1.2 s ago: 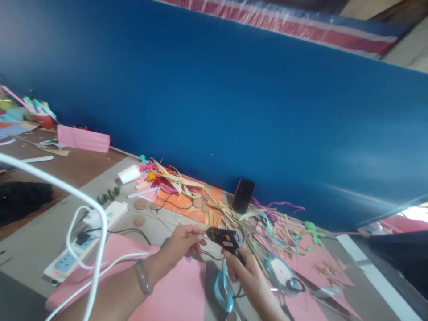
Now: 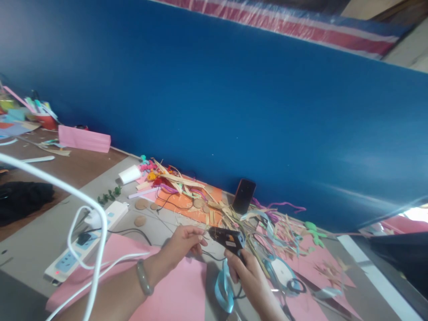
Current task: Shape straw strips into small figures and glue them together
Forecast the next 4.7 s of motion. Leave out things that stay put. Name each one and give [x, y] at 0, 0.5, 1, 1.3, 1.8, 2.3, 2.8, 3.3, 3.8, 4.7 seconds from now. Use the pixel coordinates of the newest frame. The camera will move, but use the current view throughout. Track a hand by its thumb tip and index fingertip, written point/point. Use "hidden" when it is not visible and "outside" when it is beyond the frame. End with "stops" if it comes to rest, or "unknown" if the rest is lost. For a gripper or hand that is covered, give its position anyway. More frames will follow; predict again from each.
black hot glue gun: [227, 239] [227, 239] [227, 240] [227, 239] [226, 242] [225, 244] [241, 244] [246, 246] [251, 245] [251, 245]
small straw figure: [207, 232] [207, 232] [206, 233] [206, 232] [207, 232] [207, 234] [207, 236] [208, 237] [214, 238] [215, 238]
left hand: [205, 236]/[205, 235] [206, 236]/[206, 235] [205, 236]/[205, 234] [206, 236]/[205, 235] [204, 237]/[205, 234] [204, 237]/[206, 235] [205, 236]/[206, 236] [207, 237]/[206, 236] [209, 246]/[212, 244] [210, 243]/[211, 237]
right hand: [226, 248]/[236, 271] [226, 248]/[235, 273] [226, 250]/[236, 277] [226, 250]/[236, 276] [225, 252]/[235, 277] [225, 254]/[232, 276] [246, 255]/[246, 246] [253, 258]/[254, 248] [220, 237]/[215, 240] [220, 234]/[221, 247]

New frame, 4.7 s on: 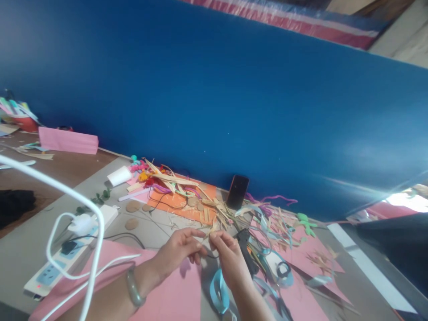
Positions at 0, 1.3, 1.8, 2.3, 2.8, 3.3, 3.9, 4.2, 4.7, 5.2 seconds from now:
small straw figure: [208, 236] [206, 238] [206, 238] [205, 237] [196, 227] [193, 221] [195, 219] [197, 221] [202, 229] [201, 229]
left hand: [203, 242]/[205, 236] [202, 243]/[203, 242] [202, 243]/[203, 242] [202, 242]/[202, 241] [189, 223]/[190, 221] [189, 222]/[190, 221] [191, 224]/[193, 225] [194, 226]/[194, 226] [199, 234]/[202, 232] [198, 234]/[201, 235]
right hand: [213, 232]/[214, 245] [210, 234]/[213, 248] [208, 234]/[211, 247] [209, 234]/[209, 246] [215, 234]/[212, 234] [204, 223]/[204, 227] [211, 219]/[210, 222] [213, 223]/[215, 229] [204, 229]/[207, 227] [201, 228]/[204, 228]

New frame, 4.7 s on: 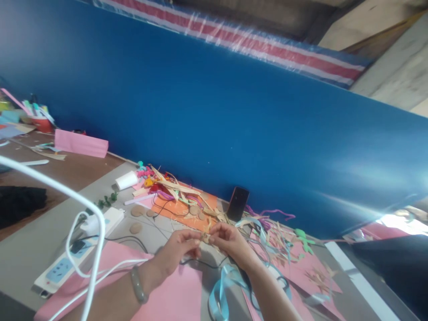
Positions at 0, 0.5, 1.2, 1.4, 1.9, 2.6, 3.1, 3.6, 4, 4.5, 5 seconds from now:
small straw figure: [205, 236] [205, 237] [202, 227] [202, 230] [203, 228] [204, 227] [204, 227] stops
left hand: [203, 241]/[205, 239] [202, 241]/[204, 243] [197, 233]/[200, 234] [198, 234]/[200, 236] [199, 234]/[200, 235] stops
right hand: [208, 236]/[211, 235] [205, 235]/[208, 236] [222, 231]/[218, 222] [204, 238]/[200, 235] [209, 226]/[206, 234] [205, 226]/[207, 239] [206, 225]/[206, 240] [206, 226]/[203, 238] [204, 226]/[201, 238] [204, 228]/[203, 240] [204, 231]/[204, 241]

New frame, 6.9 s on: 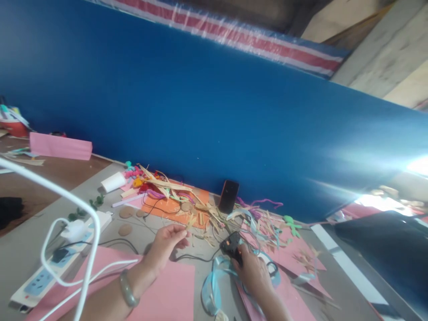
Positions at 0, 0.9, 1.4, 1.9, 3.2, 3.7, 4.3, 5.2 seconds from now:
black hot glue gun: [231, 246] [229, 248] [205, 240] [205, 241] [205, 241] [205, 241] [252, 241] [259, 260]
right hand: [239, 261]/[238, 254] [224, 257]/[222, 261] [202, 249]/[208, 263] [203, 250]/[212, 265] [203, 251]/[211, 268] [202, 252]/[210, 267] [240, 242]/[241, 243] [265, 270]/[269, 267]

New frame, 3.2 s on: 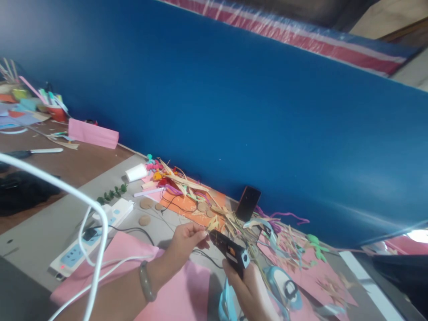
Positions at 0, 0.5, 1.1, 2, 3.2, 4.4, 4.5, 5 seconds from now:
black hot glue gun: [229, 250] [229, 250] [283, 259] [280, 279] [284, 275] stops
small straw figure: [212, 226] [212, 225] [211, 225] [214, 228] [217, 234] stops
left hand: [210, 231]/[207, 234] [211, 231]/[208, 235] [209, 231]/[206, 233] [213, 237]/[209, 239] [214, 241]/[213, 244] stops
right hand: [225, 259]/[233, 279] [224, 260]/[232, 278] [268, 259]/[266, 259] [286, 291]/[290, 289] [219, 237]/[215, 245] [218, 237]/[214, 248] stops

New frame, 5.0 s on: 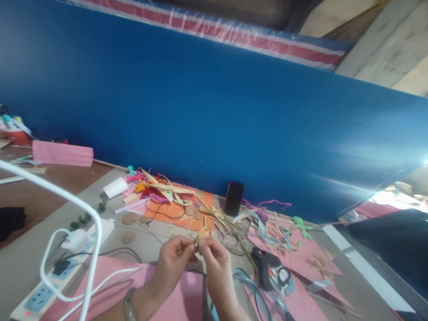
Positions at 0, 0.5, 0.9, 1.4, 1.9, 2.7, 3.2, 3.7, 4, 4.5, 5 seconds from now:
left hand: [198, 243]/[196, 248] [197, 244]/[197, 249] [196, 246]/[197, 251] [193, 247]/[197, 250] [190, 246]/[195, 249] [188, 246]/[193, 249] [188, 246]/[193, 250] [188, 247]/[194, 248] [190, 240]/[192, 242] [195, 241]/[198, 239] [196, 243]/[199, 245]
right hand: [199, 240]/[197, 251] [206, 238]/[204, 241] [202, 240]/[200, 248] [200, 239]/[200, 249] [198, 243]/[196, 248] [197, 248]/[195, 243] [197, 248]/[196, 245] [197, 252]/[196, 245] [198, 249]/[195, 241] [190, 247]/[191, 248] [195, 246]/[193, 252]

